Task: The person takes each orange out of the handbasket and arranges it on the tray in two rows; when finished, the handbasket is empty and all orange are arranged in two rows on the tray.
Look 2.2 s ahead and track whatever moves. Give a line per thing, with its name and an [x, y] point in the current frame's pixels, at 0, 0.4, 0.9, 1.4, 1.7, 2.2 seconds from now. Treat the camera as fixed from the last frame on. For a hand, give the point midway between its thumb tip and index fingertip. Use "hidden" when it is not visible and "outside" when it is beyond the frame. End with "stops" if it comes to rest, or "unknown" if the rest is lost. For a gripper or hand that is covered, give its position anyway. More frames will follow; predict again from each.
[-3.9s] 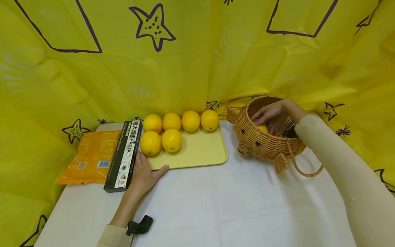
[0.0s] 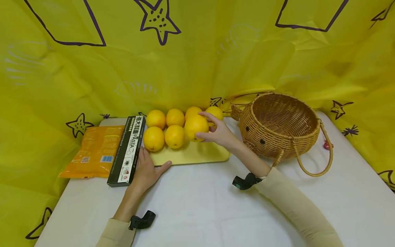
right hand: [200, 122] [197, 124] [200, 128] [199, 131] stops

